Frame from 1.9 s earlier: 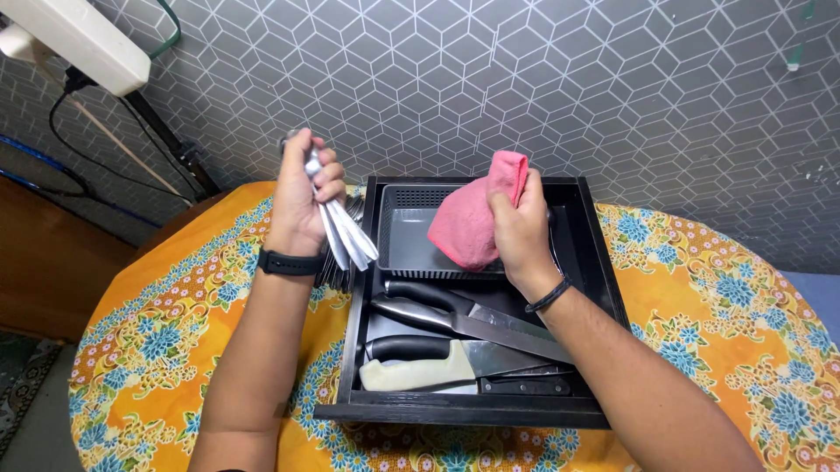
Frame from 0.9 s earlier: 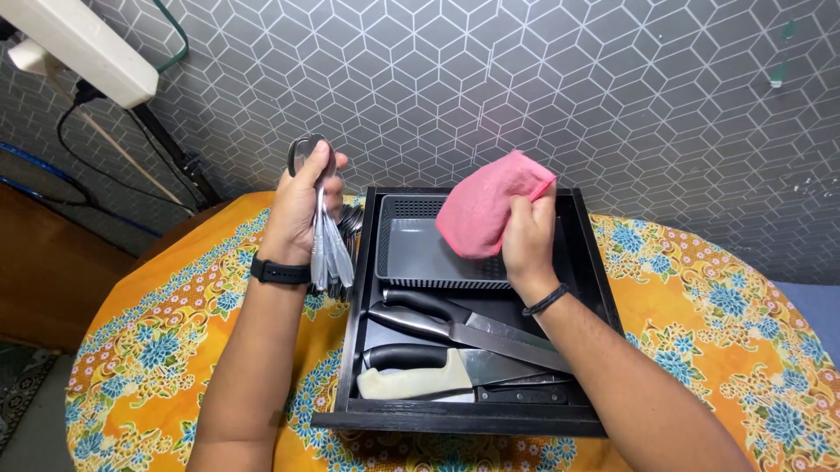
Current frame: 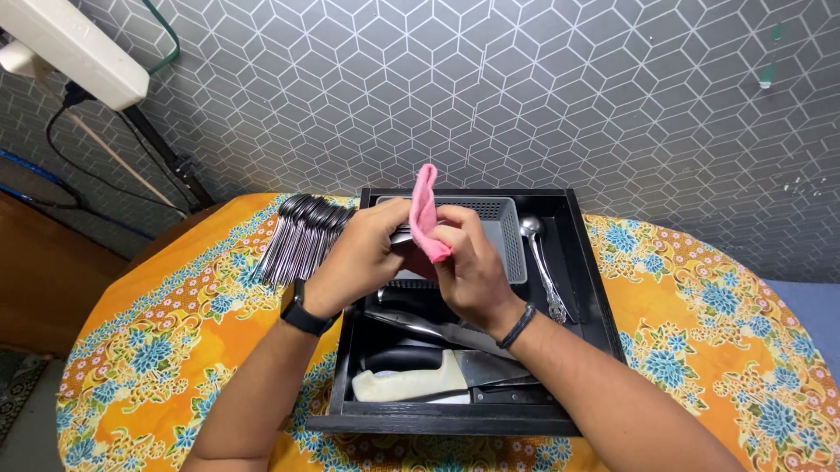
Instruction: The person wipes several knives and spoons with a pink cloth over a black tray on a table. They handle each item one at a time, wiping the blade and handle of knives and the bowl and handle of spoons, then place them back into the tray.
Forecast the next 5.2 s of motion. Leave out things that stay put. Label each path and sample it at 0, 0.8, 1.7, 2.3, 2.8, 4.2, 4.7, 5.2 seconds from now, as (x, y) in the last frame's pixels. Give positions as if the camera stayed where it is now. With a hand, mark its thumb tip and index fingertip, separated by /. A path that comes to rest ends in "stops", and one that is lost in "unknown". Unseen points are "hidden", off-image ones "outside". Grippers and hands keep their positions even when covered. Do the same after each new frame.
pink cloth: (425, 215) (455, 210) (444, 257) (458, 229) (457, 228) (456, 215) (456, 214) (456, 207)
bunch of steel spoons: (394, 236) (384, 238) (370, 301) (316, 253) (339, 241) (401, 258) stops
steel spoon: hidden (420, 224) (408, 264) (414, 235) (411, 240) (427, 241) stops
left hand: (416, 245)/(426, 231) (407, 237)/(415, 235) (424, 257)/(418, 271) (332, 186)/(342, 203) (358, 194)/(362, 223) (422, 248)/(413, 256) (423, 254)/(414, 263) (423, 255)/(419, 264)
right hand: (431, 247)/(430, 236) (482, 209)/(468, 205) (433, 228)/(432, 231) (466, 199)/(463, 203) (460, 201)/(458, 206) (455, 216)/(448, 212) stops

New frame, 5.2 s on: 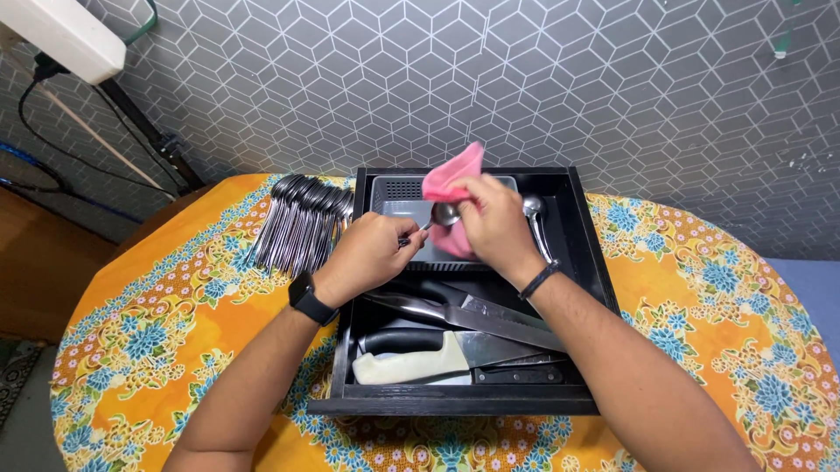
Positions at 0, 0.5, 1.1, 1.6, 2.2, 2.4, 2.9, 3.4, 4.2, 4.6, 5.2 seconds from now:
pink cloth: (453, 186) (446, 198) (446, 207) (475, 193) (454, 185) (460, 178) (452, 191) (455, 175) (453, 207) (461, 199) (430, 182)
bunch of steel spoons: (396, 244) (398, 243) (398, 239) (396, 239) (401, 241) (401, 243) (404, 247) (398, 243) (401, 243) (403, 243) (381, 224)
left hand: (419, 236)/(415, 246) (422, 235)/(414, 244) (422, 227)/(418, 235) (417, 230)/(410, 239) (420, 231)/(415, 242) (421, 231)/(413, 244) (422, 235)/(416, 247) (422, 230)/(408, 249) (425, 232)/(424, 237) (424, 234)/(419, 246) (408, 219)/(406, 229)
right hand: (457, 198)/(447, 198) (449, 207)/(444, 206) (448, 196)/(442, 203) (484, 167)/(476, 174) (445, 207)/(446, 199) (451, 195)/(444, 198) (449, 204)/(449, 195) (451, 197)/(449, 194) (472, 177)/(472, 178) (476, 167)/(481, 171) (433, 211)/(425, 198)

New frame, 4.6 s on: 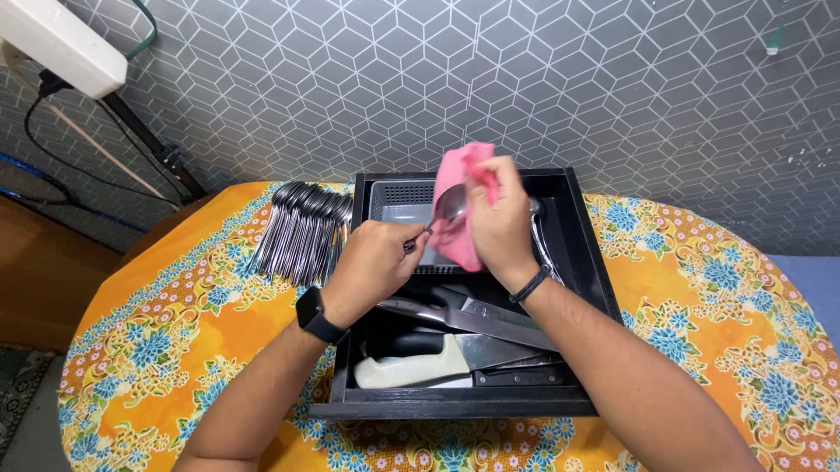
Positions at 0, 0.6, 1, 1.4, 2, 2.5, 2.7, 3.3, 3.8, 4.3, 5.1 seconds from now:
pink cloth: (459, 203) (428, 187) (433, 194) (451, 177) (440, 190) (458, 177) (444, 188) (453, 185) (444, 193) (459, 198) (463, 207)
bunch of steel spoons: (403, 248) (381, 229) (403, 249) (403, 248) (397, 245) (397, 252) (395, 251) (394, 247) (397, 252) (399, 256) (400, 259)
left hand: (424, 238)/(419, 250) (407, 224)/(406, 234) (423, 238)/(418, 248) (426, 228)/(426, 234) (419, 228)/(419, 235) (422, 231)/(422, 236) (419, 231)/(419, 239) (419, 227)/(415, 240) (427, 229)/(422, 241) (429, 232)/(423, 242) (433, 236)/(423, 243)
right hand: (474, 172)/(479, 175) (431, 215)/(423, 203) (436, 207)/(427, 193) (441, 197)/(442, 199) (430, 213)/(441, 213) (441, 197)/(456, 194) (429, 214)/(444, 211) (437, 207)/(449, 194) (427, 217)/(434, 209) (446, 191)/(453, 182) (447, 187)/(454, 180)

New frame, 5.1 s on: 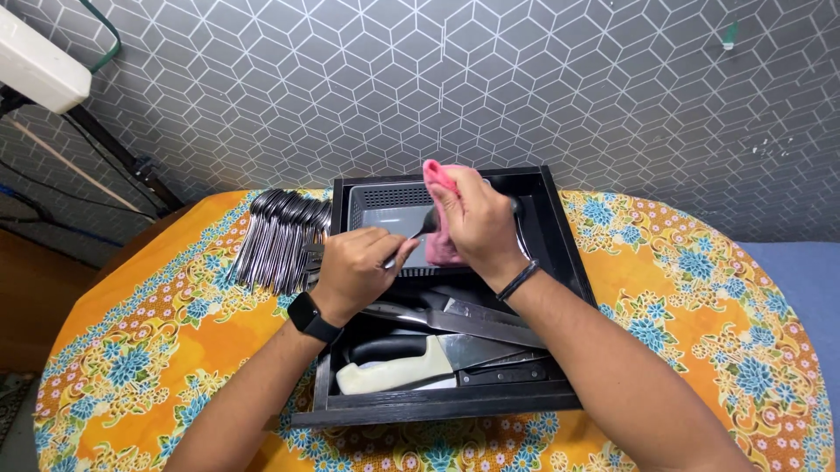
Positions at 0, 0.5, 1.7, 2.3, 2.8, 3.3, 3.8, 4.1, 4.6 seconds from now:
pink cloth: (440, 210) (433, 188) (433, 190) (423, 191) (433, 192) (434, 215) (432, 211) (452, 201) (461, 196)
bunch of steel spoons: (381, 265) (379, 263) (379, 259) (380, 259) (382, 260) (374, 254) (369, 251) (344, 236) (330, 222)
steel spoon: (416, 235) (413, 231) (409, 227) (410, 228) (413, 233) (413, 229) (408, 223) (412, 217) (417, 212)
left hand: (412, 240)/(403, 248) (407, 235)/(400, 244) (409, 232)/(403, 239) (409, 233)/(404, 239) (411, 237)/(405, 243) (407, 239)/(404, 242) (400, 233)/(400, 240) (378, 218)/(379, 227) (358, 201)/(357, 203)
right hand: (423, 191)/(430, 183) (410, 208)/(424, 211) (417, 206)/(421, 205) (412, 214)/(416, 212) (424, 203)/(433, 203) (442, 180)/(447, 188) (441, 178)/(449, 184) (469, 164)/(476, 169) (480, 158)/(489, 165)

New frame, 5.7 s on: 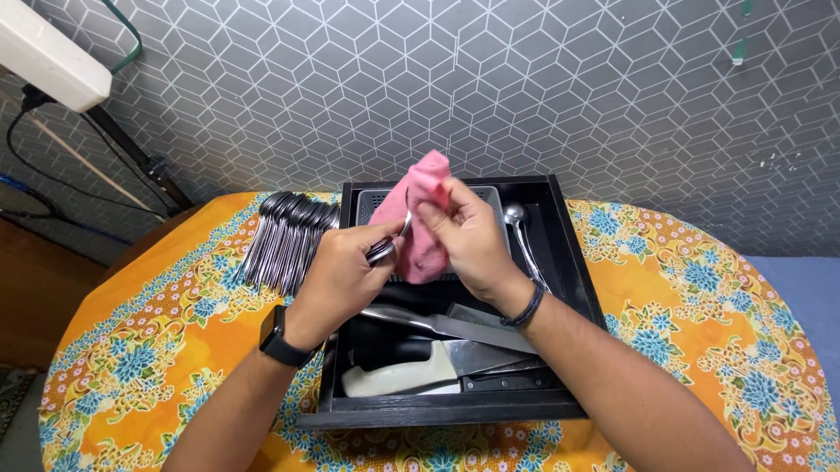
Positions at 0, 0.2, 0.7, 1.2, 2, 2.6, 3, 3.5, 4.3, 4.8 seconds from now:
pink cloth: (417, 218) (430, 213) (428, 219) (420, 238) (423, 237) (427, 219) (430, 219) (429, 226) (419, 292) (441, 275)
bunch of steel spoons: (375, 254) (376, 258) (381, 259) (382, 261) (389, 266) (400, 285) (408, 287) (414, 290) (335, 284) (322, 278)
steel spoon: (406, 226) (420, 223) (426, 213) (431, 196) (425, 216) (431, 226) (437, 218) (439, 213) (385, 231) (353, 219)
left hand: (402, 243)/(414, 227) (406, 248)/(418, 233) (406, 248)/(417, 228) (409, 248)/(416, 229) (406, 259)/(412, 245) (418, 276)/(419, 270) (406, 296)/(417, 274) (405, 285)/(423, 277) (397, 228)/(389, 233) (356, 202)/(349, 210)
right hand: (425, 193)/(425, 190) (444, 184)/(446, 182) (431, 191)/(430, 190) (418, 202)/(417, 196) (420, 207)/(415, 201) (441, 189)/(437, 182) (442, 198)/(439, 181) (441, 209)/(434, 195) (423, 271)/(425, 272) (438, 241)/(421, 254)

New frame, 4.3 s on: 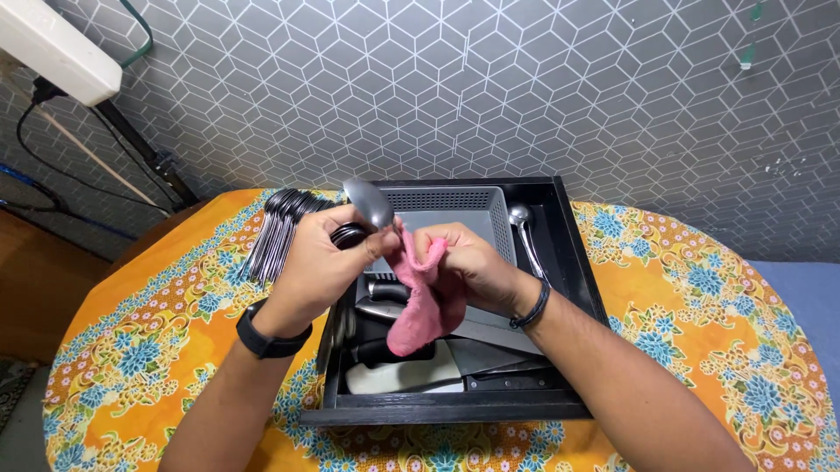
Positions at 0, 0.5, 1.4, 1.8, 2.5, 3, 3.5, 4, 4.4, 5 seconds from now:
pink cloth: (424, 291) (446, 274) (394, 255) (394, 227) (393, 293) (400, 303) (460, 222) (552, 198) (546, 204) (538, 208)
bunch of steel spoons: (341, 282) (328, 276) (323, 278) (319, 275) (325, 284) (324, 278) (288, 267) (384, 234) (414, 227) (400, 225)
steel spoon: (391, 229) (359, 217) (353, 218) (367, 219) (375, 220) (346, 199) (321, 185) (437, 224) (456, 226) (459, 216)
left hand: (404, 227)/(396, 232) (362, 200)/(356, 208) (355, 206)/(355, 229) (376, 212)/(369, 224) (381, 228)/(376, 232) (359, 203)/(357, 209) (330, 198)/(332, 195) (431, 225)/(429, 227) (457, 219)/(459, 218) (454, 207)/(455, 210)
right hand: (428, 270)/(430, 272) (443, 240)/(426, 253) (413, 268)/(419, 274) (418, 254)/(405, 253) (404, 280)/(395, 287) (404, 278)/(404, 283) (479, 187)/(452, 185) (587, 165)/(577, 173) (577, 168)/(568, 177) (549, 170)/(547, 177)

